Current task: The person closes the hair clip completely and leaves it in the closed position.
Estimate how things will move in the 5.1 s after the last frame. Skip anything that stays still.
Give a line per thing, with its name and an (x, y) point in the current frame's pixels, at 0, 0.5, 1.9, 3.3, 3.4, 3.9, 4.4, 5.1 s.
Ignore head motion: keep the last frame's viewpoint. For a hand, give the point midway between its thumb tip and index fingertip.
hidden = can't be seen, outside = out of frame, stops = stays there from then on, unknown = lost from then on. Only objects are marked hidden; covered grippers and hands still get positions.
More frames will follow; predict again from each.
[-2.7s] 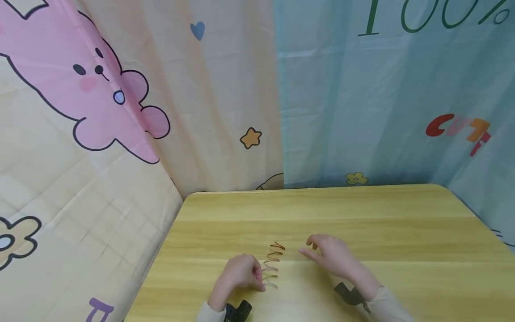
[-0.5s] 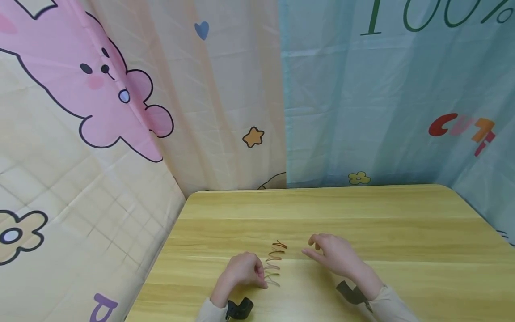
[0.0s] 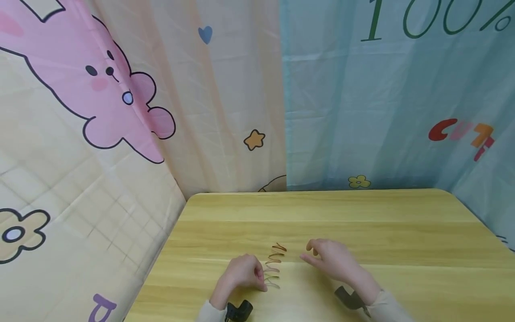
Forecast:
white snap hair clip: (273, 284) (272, 282) (285, 267) (290, 258) (290, 258) (290, 260) (291, 262) (292, 266)
left hand: (262, 289) (263, 288) (277, 275) (286, 260) (285, 261) (284, 263) (285, 265) (286, 269)
right hand: (303, 256) (303, 257) (290, 272) (295, 267) stops

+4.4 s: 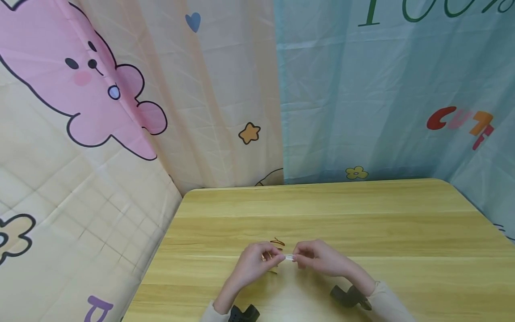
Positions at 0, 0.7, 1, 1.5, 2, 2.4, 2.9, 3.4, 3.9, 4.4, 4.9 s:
white snap hair clip: (289, 258) (291, 261) (290, 263) (291, 263) (292, 266) (293, 269) (294, 277) stops
left hand: (283, 261) (284, 265) (284, 265) (283, 266) (285, 270) (286, 271) (286, 279) (275, 276) (268, 273) stops
right hand: (293, 263) (295, 266) (296, 266) (296, 267) (297, 270) (296, 271) (298, 278) stops

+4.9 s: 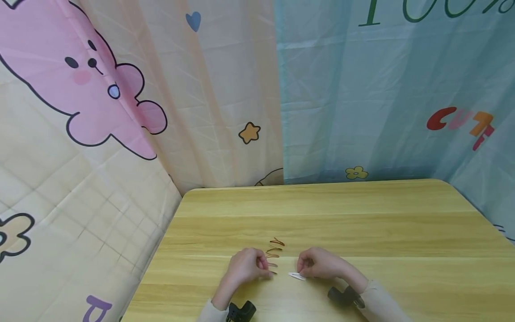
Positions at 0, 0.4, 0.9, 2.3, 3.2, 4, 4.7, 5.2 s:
yellow snap hair clip: (274, 273) (274, 273) (273, 271) (280, 269) (285, 270) (286, 263) (286, 258) (287, 256)
left hand: (268, 275) (267, 276) (266, 276) (274, 275) (279, 276) (281, 267) (281, 259) (282, 259)
right hand: (300, 276) (300, 276) (298, 274) (296, 267) (286, 275) (287, 267) (289, 261) (289, 259)

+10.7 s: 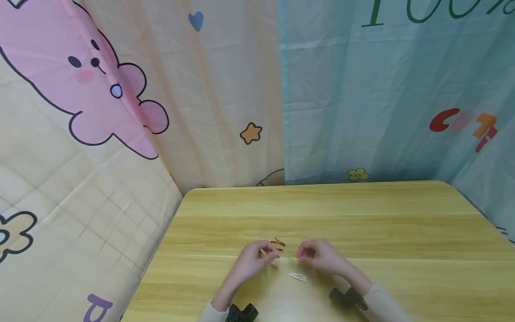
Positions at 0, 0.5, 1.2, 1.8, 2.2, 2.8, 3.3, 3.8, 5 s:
yellow snap hair clip: (293, 260) (297, 267) (299, 269) stops
left hand: (277, 256) (276, 257) (274, 256) (273, 256) (269, 258) (268, 265) (269, 267) stops

